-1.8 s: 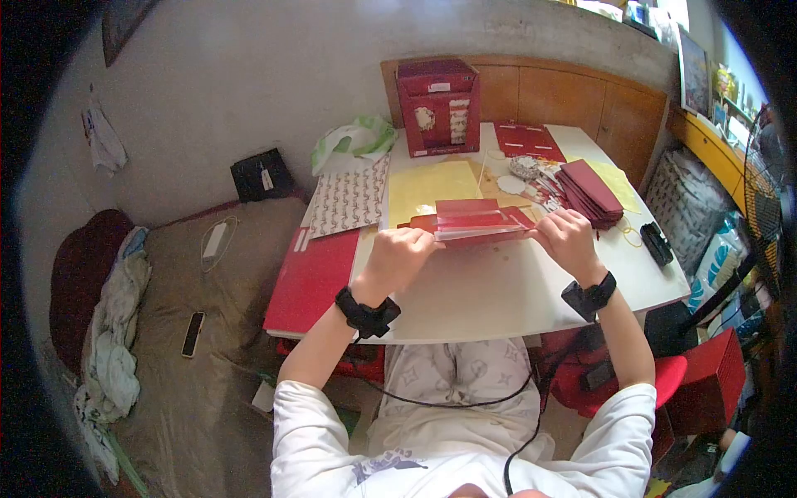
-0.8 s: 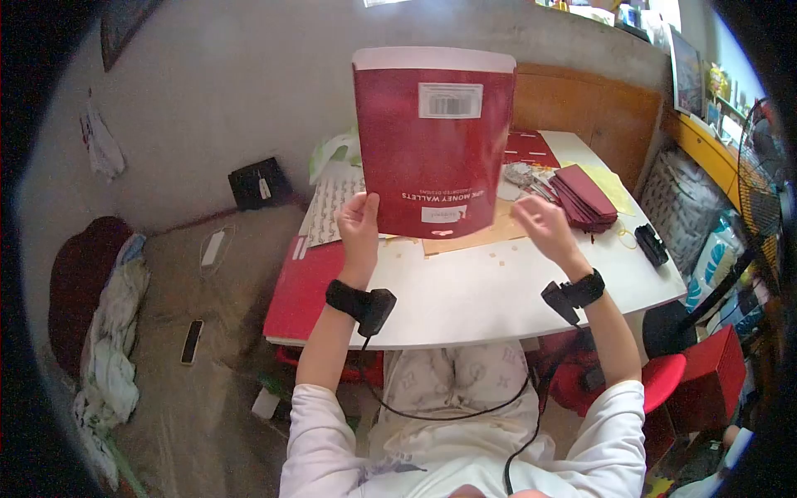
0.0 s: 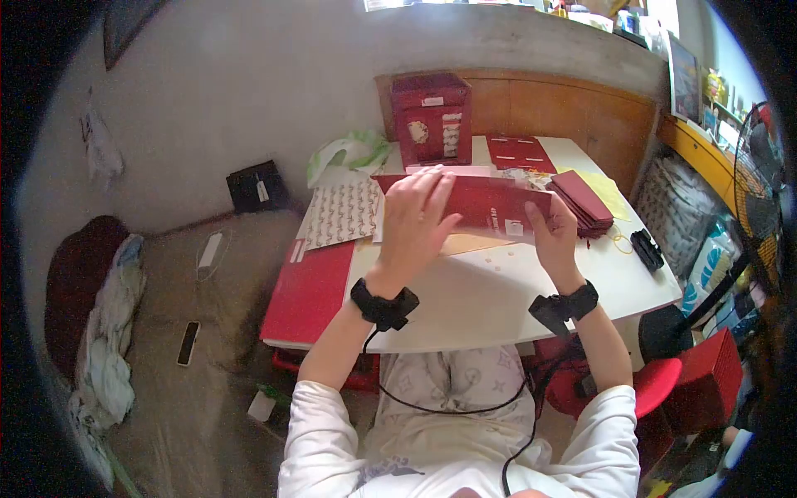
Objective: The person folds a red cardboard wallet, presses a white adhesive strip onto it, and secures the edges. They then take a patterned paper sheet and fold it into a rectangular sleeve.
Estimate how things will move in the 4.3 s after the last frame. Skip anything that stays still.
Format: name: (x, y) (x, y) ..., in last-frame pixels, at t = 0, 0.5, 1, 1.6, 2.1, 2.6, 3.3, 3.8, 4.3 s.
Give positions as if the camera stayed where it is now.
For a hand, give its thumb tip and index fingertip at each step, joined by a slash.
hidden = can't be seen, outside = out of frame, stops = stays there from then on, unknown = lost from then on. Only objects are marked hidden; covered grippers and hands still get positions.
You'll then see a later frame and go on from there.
red cardboard money wallet package: (467, 207) (456, 225) (452, 229) (442, 238) (461, 230) (469, 228) (475, 219) (474, 220) (484, 220)
left hand: (454, 214)/(446, 175) (482, 233)/(483, 195) (482, 237)/(485, 214) (479, 253)/(484, 235) (436, 253)/(441, 238) (423, 255)/(429, 242) (388, 240)/(390, 227) (401, 202)/(407, 195) (481, 196)/(507, 179)
right hand: (526, 206)/(524, 200) (518, 230)/(517, 224) (519, 235)/(518, 229) (508, 257)/(503, 243) (504, 255)/(504, 245) (509, 250)/(510, 242) (547, 236)/(546, 225) (553, 220)/(550, 209) (511, 231)/(513, 212)

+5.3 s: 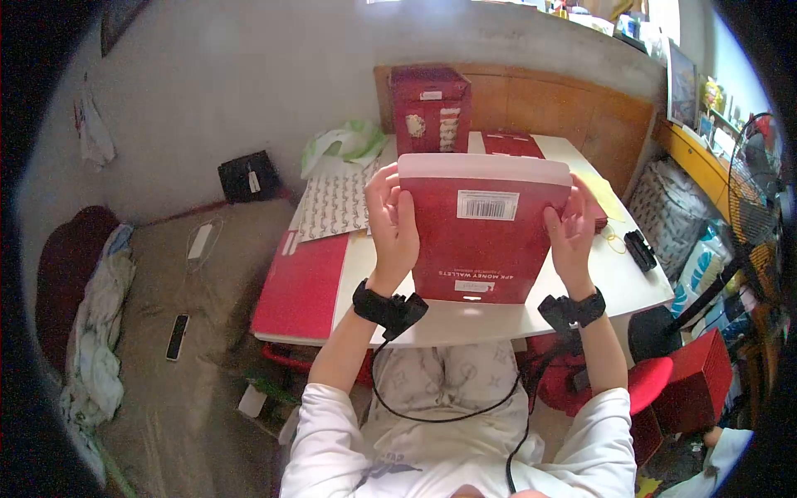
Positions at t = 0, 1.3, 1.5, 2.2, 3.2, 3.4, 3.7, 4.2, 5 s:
red cardboard money wallet package: (481, 230) (478, 238) (479, 236) (481, 240) (484, 244) (485, 245) (488, 245) (487, 247) (494, 256)
left hand: (413, 192)/(394, 163) (412, 177)/(412, 168) (426, 163)/(432, 174) (432, 169)/(436, 182) (447, 183)/(452, 189) (448, 188)/(452, 192) (446, 187)/(452, 187) (443, 195)/(453, 190) (471, 217)/(478, 208)
right hand: (552, 203)/(569, 177) (528, 176)/(528, 165) (519, 177)/(523, 173) (514, 181)/(521, 175) (548, 195)/(546, 186) (547, 199)/(541, 188) (563, 181)/(556, 188) (558, 198)/(547, 197) (520, 224)/(512, 214)

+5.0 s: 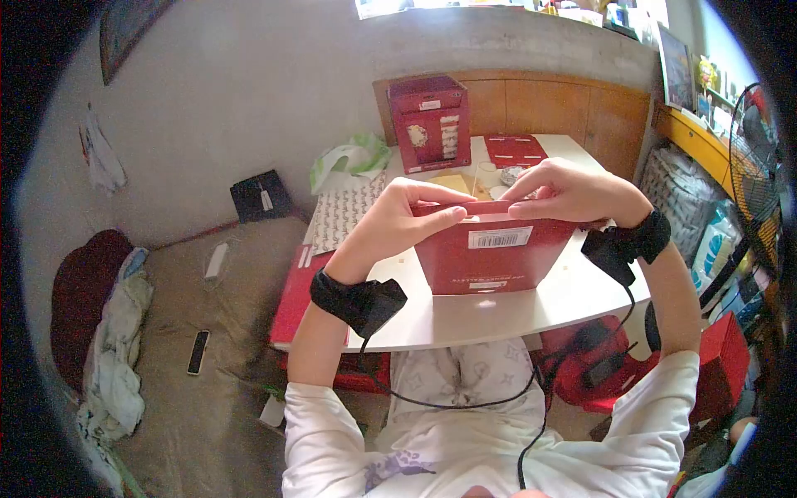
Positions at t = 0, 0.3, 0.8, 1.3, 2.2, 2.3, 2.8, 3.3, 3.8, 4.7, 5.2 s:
red cardboard money wallet package: (491, 249) (487, 244) (484, 241) (474, 230) (475, 235) (475, 234) (476, 239) stops
left hand: (464, 213)/(472, 205) (460, 217)/(469, 209) (460, 212)/(466, 205) (432, 182)/(419, 168) (406, 192)/(394, 190) (408, 191)/(393, 194) (416, 199)/(420, 184) (405, 208)/(424, 193) (429, 195)/(438, 189) (459, 210)/(450, 209) (465, 211)/(451, 204)
right hand: (511, 216)/(506, 208) (510, 213)/(504, 207) (517, 211)/(514, 205) (549, 177)/(557, 156) (548, 180)/(555, 177) (546, 178)/(553, 175) (541, 185)/(535, 172) (539, 187)/(536, 177) (530, 191)/(505, 179) (530, 210)/(498, 187) (521, 204)/(522, 195)

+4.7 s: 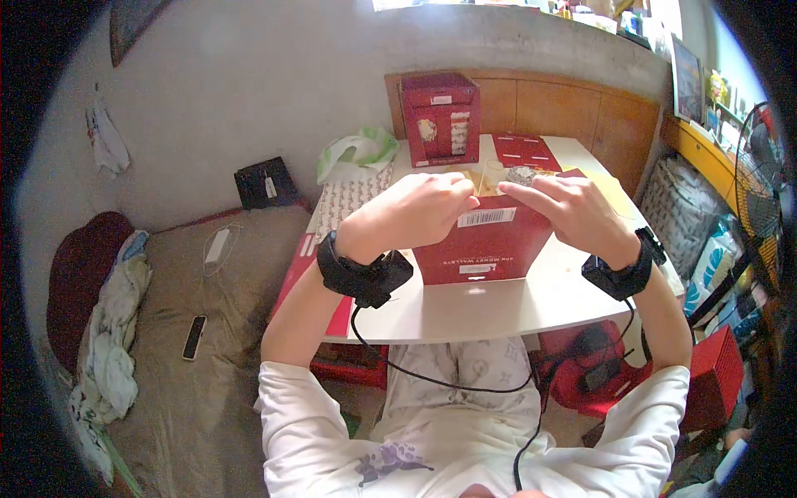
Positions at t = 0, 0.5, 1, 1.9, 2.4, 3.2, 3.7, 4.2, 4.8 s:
red cardboard money wallet package: (481, 242) (481, 239) (486, 231) (483, 245) (485, 247) (503, 243) (484, 227) (490, 233) (496, 238)
left hand: (470, 206)/(459, 204) (475, 207)/(461, 200) (465, 214)/(459, 209) (478, 217)/(458, 212) (482, 215)/(460, 210) (445, 201)/(441, 178) (422, 173)/(426, 181) (416, 186)/(420, 185) (433, 198)/(430, 189)
right hand: (538, 211)/(509, 185) (531, 204)/(531, 195) (534, 211)/(535, 201) (527, 211)/(539, 206) (524, 211)/(541, 205) (576, 193)/(575, 179) (560, 172)/(560, 162) (560, 183)/(562, 167) (553, 189)/(556, 179)

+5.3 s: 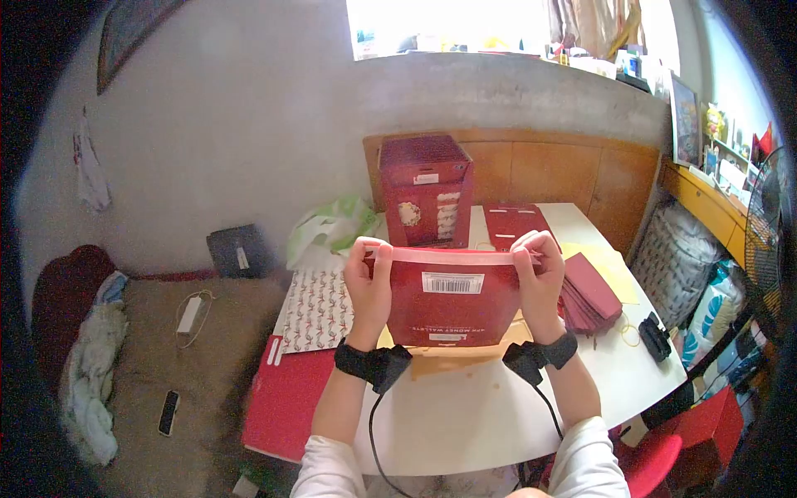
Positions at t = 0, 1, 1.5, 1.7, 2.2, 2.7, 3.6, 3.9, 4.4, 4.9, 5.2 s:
red cardboard money wallet package: (450, 299) (438, 282) (437, 283) (438, 282) (437, 276) (437, 272) stops
left hand: (385, 243)/(386, 249) (389, 228)/(391, 227) (389, 228)/(391, 225) (387, 223)/(390, 222) (387, 223)/(384, 222) (385, 228)/(382, 222) (391, 230)/(382, 229) (389, 232)/(380, 233) (396, 245)/(385, 230) (384, 233)/(385, 227) (376, 234)/(384, 229)
right hand: (511, 248)/(518, 252) (500, 227)/(503, 228) (498, 237)/(501, 231) (498, 230)/(500, 221) (500, 221)/(509, 208) (497, 223)/(497, 225) (500, 236)/(507, 227) (497, 242)/(509, 234) stops

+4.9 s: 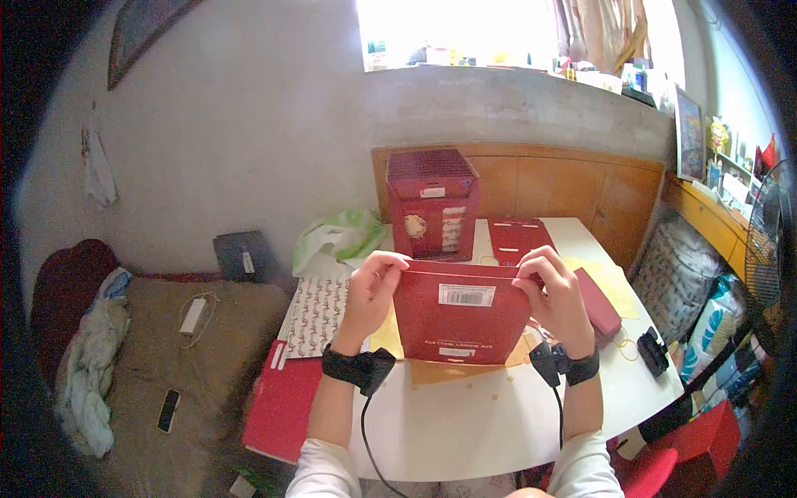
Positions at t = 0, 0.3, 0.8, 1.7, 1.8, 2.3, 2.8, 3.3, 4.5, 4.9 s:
left hand: (402, 272)/(403, 266) (395, 273)/(402, 268) (387, 268)/(393, 254) (399, 270)/(410, 269) (401, 273)/(412, 271) (408, 258)/(414, 254) (423, 265)/(417, 258) (417, 261)/(413, 260) (421, 267)/(418, 262) (415, 270)/(413, 264)
right hand: (516, 280)/(528, 277) (517, 281)/(528, 278) (516, 286)/(527, 280) (513, 280)/(524, 277) (514, 280)/(525, 277) (517, 271)/(526, 266) (515, 265)/(527, 257) (519, 267)/(524, 248) (519, 262)/(525, 257) (523, 261)/(528, 256)

